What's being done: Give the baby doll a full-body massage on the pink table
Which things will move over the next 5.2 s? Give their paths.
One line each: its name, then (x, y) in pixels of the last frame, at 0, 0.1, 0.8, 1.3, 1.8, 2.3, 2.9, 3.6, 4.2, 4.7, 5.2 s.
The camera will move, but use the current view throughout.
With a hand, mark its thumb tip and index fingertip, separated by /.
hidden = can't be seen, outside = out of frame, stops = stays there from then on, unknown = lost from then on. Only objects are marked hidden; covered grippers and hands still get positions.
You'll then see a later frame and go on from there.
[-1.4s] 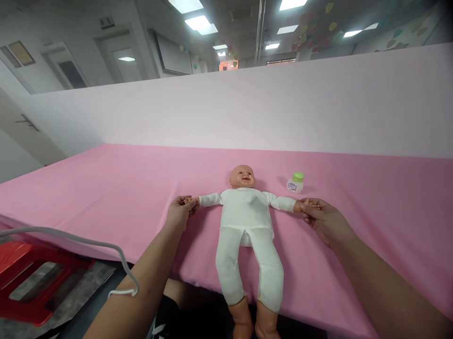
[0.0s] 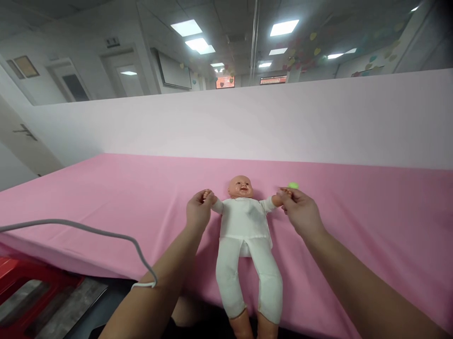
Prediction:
left hand: (213, 195)/(213, 194) (230, 203)/(228, 196) (232, 211)/(233, 201) (192, 205)/(192, 205) (201, 195)/(201, 191) (238, 220)/(244, 208) (201, 197)/(201, 194) (208, 198)/(207, 194) (240, 221)/(246, 210) (196, 198)/(197, 197) (193, 202)/(194, 202)
right hand: (279, 193)/(278, 193) (260, 204)/(258, 198) (254, 216)/(249, 207) (296, 205)/(297, 204) (285, 197)/(285, 194) (253, 221)/(246, 213) (287, 197)/(285, 197) (285, 196)/(283, 196) (251, 222)/(242, 219) (287, 197)/(286, 198) (296, 203)/(297, 202)

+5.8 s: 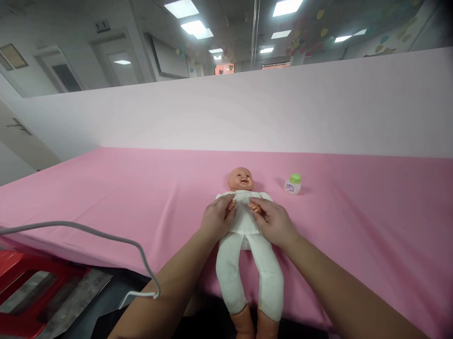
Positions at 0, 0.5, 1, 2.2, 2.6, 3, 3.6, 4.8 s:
left hand: (234, 207)/(235, 196) (227, 201)/(227, 191) unknown
right hand: (254, 210)/(249, 199) (257, 205)/(253, 199) (297, 193)/(296, 193) (263, 199)/(260, 194) (298, 191)/(297, 192) (298, 191)/(297, 192) (251, 212)/(244, 205) (298, 192)/(299, 192)

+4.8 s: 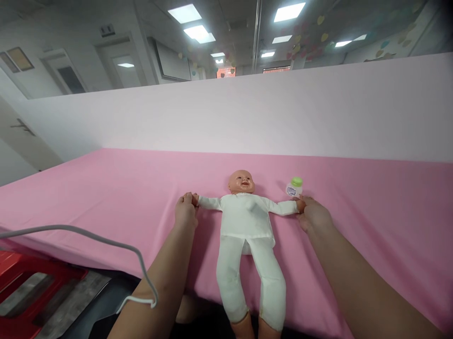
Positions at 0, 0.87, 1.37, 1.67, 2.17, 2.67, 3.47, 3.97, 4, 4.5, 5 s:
left hand: (192, 195)/(193, 195) (236, 214)/(241, 203) (198, 192)/(198, 189) (190, 197)/(189, 195) (192, 201)/(186, 194) (207, 236)/(209, 220) outside/(221, 285) (184, 294)/(192, 282) (184, 294)/(191, 280) outside/(226, 323) outside/(229, 321)
right hand: (300, 196)/(301, 196) (252, 214)/(244, 208) (291, 189)/(289, 189) (298, 195)/(299, 196) stops

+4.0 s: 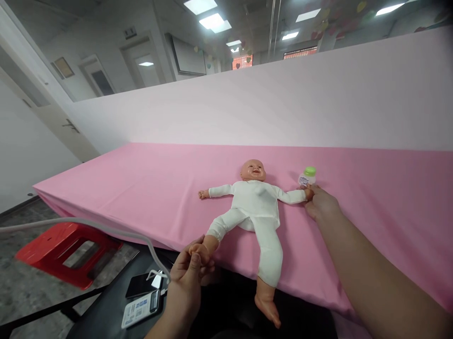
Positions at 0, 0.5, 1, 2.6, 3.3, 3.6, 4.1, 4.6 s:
left hand: (199, 252)/(204, 245) (227, 298)/(232, 276) (231, 300)/(234, 277) (221, 285)/(225, 263) (224, 274)/(226, 254) (235, 253)/(238, 236) (234, 246)/(238, 231) (219, 275)/(222, 256)
right hand: (310, 187)/(312, 185) (311, 187)/(311, 185) (310, 185)/(309, 183) (310, 181)/(309, 183) (298, 179)/(297, 178) (266, 194)/(262, 188) (266, 192)/(262, 188) (304, 185)/(304, 186)

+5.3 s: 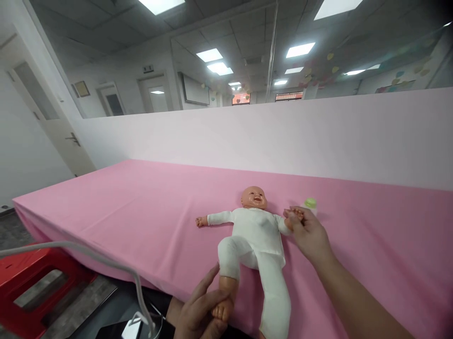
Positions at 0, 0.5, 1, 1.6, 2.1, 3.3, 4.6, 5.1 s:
left hand: (223, 323)/(225, 292) (242, 284)/(248, 272) (217, 331)/(221, 301) outside/(222, 312) (230, 302)/(235, 283) (220, 338)/(225, 311) (233, 286)/(239, 268) (213, 318)/(217, 299)
right hand: (289, 215)/(289, 211) (263, 235)/(255, 229) (299, 213)/(297, 212) (306, 214)/(305, 214) (268, 229)/(262, 223) (310, 217)/(309, 218) (280, 220)/(276, 214) (311, 216)/(311, 224)

